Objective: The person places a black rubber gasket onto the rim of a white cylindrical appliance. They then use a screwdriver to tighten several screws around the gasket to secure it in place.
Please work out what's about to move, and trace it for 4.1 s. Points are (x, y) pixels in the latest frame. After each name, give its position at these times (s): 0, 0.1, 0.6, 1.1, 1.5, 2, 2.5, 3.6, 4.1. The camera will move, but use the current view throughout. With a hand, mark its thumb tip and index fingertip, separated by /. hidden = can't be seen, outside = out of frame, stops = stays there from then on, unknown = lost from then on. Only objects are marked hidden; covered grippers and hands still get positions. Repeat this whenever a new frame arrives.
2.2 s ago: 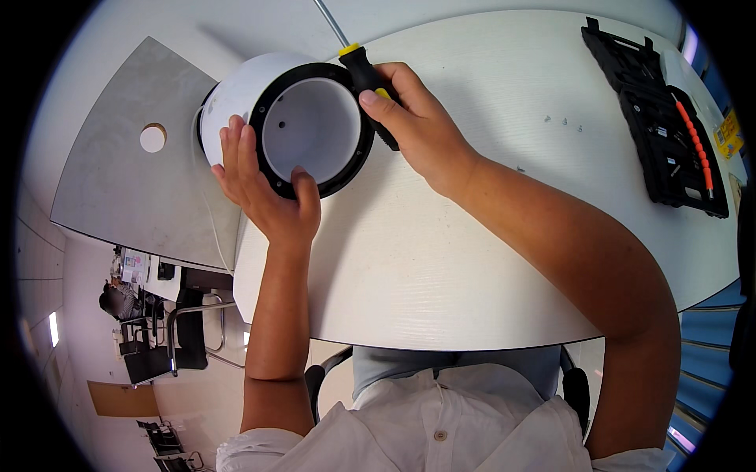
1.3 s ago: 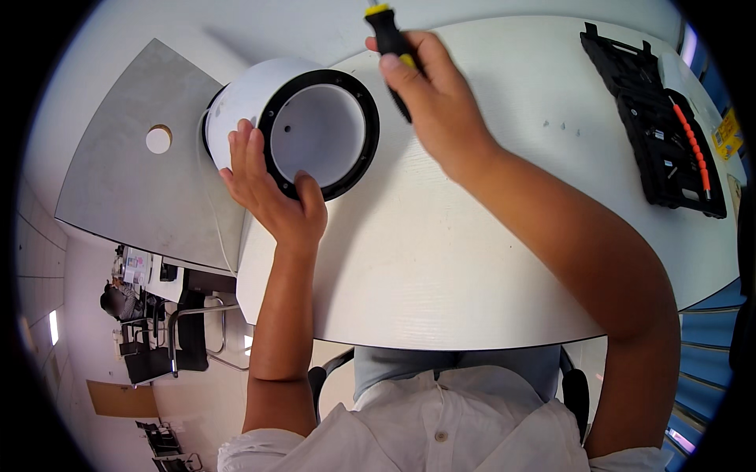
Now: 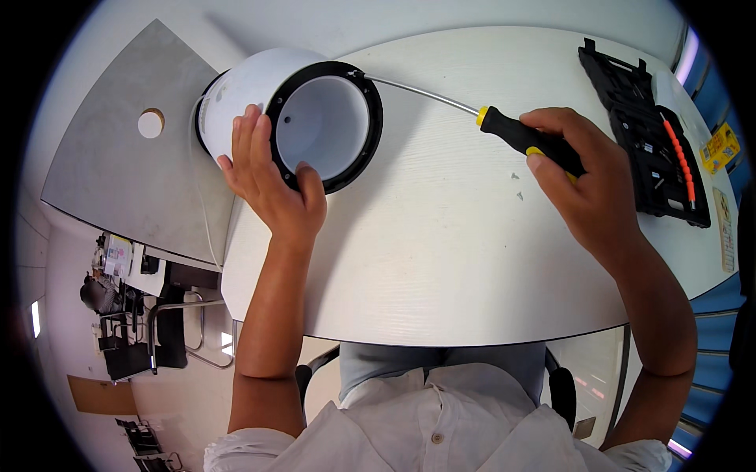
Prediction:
black and yellow screwdriver: (490, 120) (489, 120) (484, 118) (485, 99) (486, 95) (484, 84) (484, 92) (484, 110) (485, 96)
right hand: (540, 159)/(534, 127) (538, 158)/(532, 127) (535, 166)/(534, 129) (556, 139)/(564, 105) (563, 136)/(573, 97) (568, 133)/(586, 91) (561, 136)/(577, 90) (563, 139)/(555, 116) (574, 139)/(569, 112)

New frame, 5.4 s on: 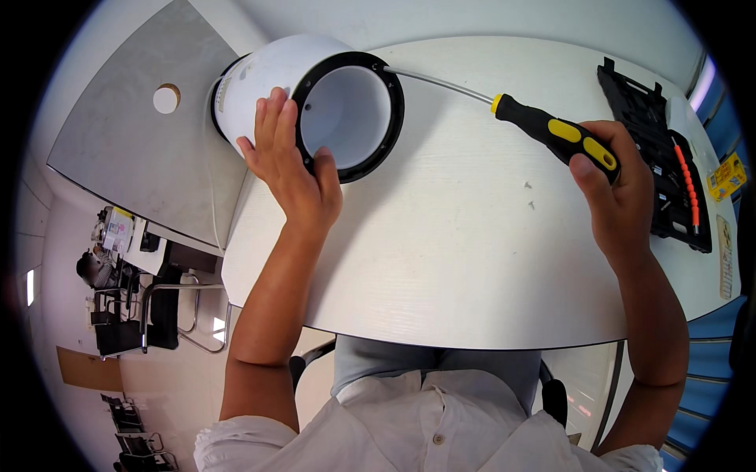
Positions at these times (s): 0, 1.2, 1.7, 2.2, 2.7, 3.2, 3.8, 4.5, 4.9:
black and yellow screwdriver: (506, 107) (521, 109) (584, 68) (579, 71) (580, 84) (576, 138) (562, 148) (561, 158) (557, 163)
small silver screw: (532, 205) (532, 205) (532, 205) (501, 188) (464, 170) (423, 153) (405, 161) (405, 168) (391, 146)
right hand: (567, 155)/(579, 135) (583, 150)/(595, 113) (635, 102)/(624, 100) (628, 101)/(621, 98) (639, 109)/(621, 101) (638, 138)/(613, 123) (626, 146)/(602, 128) (629, 169)/(615, 134) (625, 177)/(620, 136)

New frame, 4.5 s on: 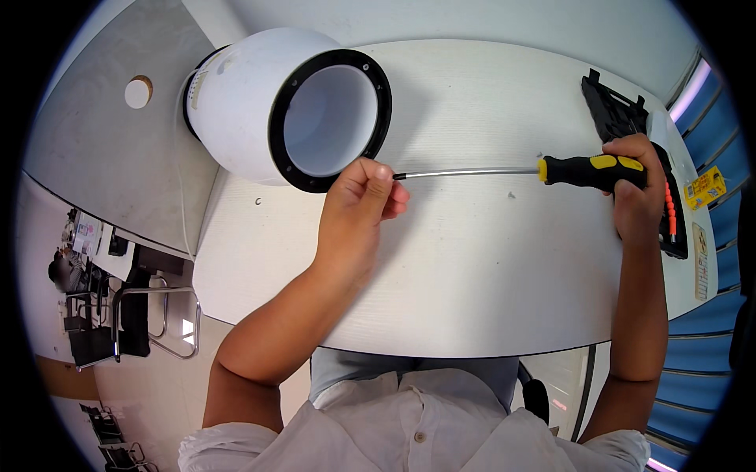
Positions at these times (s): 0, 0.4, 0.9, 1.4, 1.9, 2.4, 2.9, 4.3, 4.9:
black and yellow screwdriver: (548, 170) (546, 176) (530, 148) (469, 215) (459, 221) (447, 246) (446, 248) (460, 235) (459, 232)
small silver screw: (392, 177) (378, 153) (361, 126) (323, 181) stops
left hand: (382, 159)/(392, 182) (381, 159)/(394, 182) (242, 191)/(191, 142) (314, 186)/(258, 116) (314, 186)/(260, 116) (301, 179)/(263, 111) (307, 103)/(304, 44) (312, 93)/(307, 46) (312, 89)/(306, 44)
right hand: (615, 185)/(604, 150) (613, 194)/(610, 153) (605, 176)/(593, 145) (536, 266)/(555, 209) (517, 276)/(542, 222) (498, 297)/(506, 294) (503, 297)/(504, 289) (516, 311)/(542, 268) (516, 311)/(541, 255)

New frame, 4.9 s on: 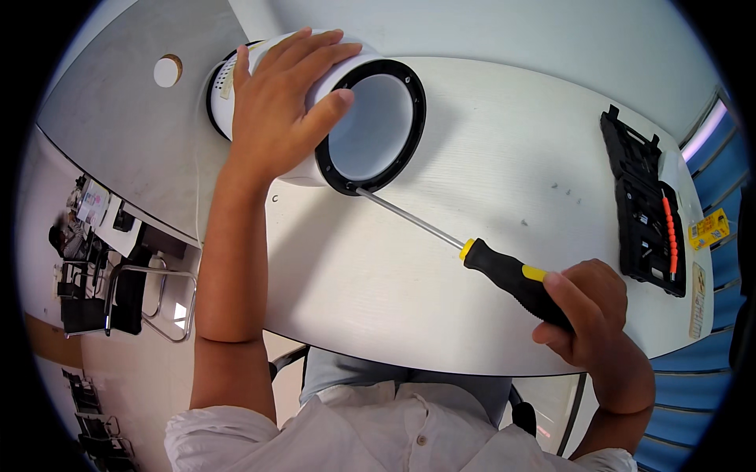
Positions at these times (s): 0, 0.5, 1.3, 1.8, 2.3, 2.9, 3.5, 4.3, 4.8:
black and yellow screwdriver: (476, 254) (480, 248) (487, 246) (488, 247) (480, 264) (477, 275) (474, 276) (472, 271) (537, 273)
right hand: (521, 333)/(550, 283) (527, 319)/(555, 257) (524, 312)/(557, 277) (532, 314)/(562, 261) (518, 339)/(551, 279) (512, 335)/(548, 291) (524, 330)/(544, 300) (510, 318)/(523, 301) (574, 323)/(580, 308)

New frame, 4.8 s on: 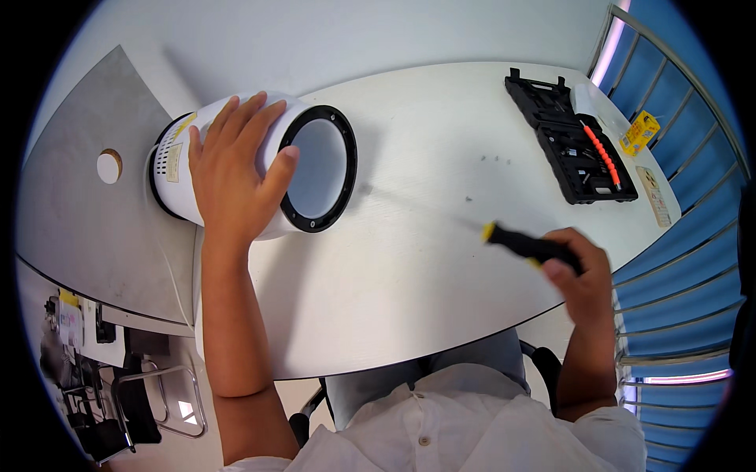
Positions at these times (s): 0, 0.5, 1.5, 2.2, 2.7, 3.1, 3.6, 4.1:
black and yellow screwdriver: (495, 234) (545, 177) (544, 189) (526, 234) (519, 235) (518, 235) (513, 235) (459, 169)
small silver screw: (468, 198) (468, 198) hidden (403, 202) (401, 207) (401, 208) (400, 207) (344, 180)
left hand: (294, 147)/(278, 107) (319, 163)/(296, 106) (442, 211)/(447, 206) (393, 195)/(397, 201) (392, 191)/(400, 210) (399, 195)/(397, 212) (393, 195)/(394, 193) (288, 122)/(280, 92)
right hand: (543, 259)/(543, 246) (568, 212)/(563, 203) (573, 224)/(565, 214) (565, 250)/(555, 232) (560, 252)/(553, 231) (550, 258)/(554, 230) (547, 263)/(558, 231) (515, 175)/(512, 159)

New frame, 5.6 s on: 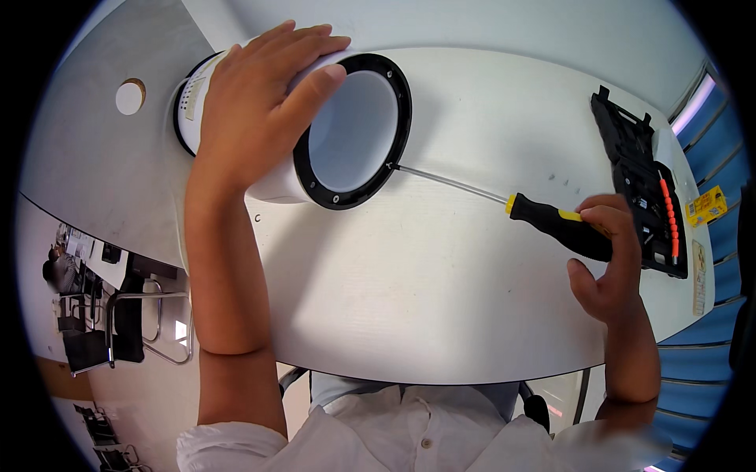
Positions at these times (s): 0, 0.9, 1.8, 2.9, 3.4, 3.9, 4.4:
right hand: (573, 253)/(584, 214) (556, 259)/(580, 218) (552, 251)/(572, 203) (558, 248)/(572, 215) (553, 258)/(570, 214) (542, 254)/(563, 213) (547, 241)/(559, 214)

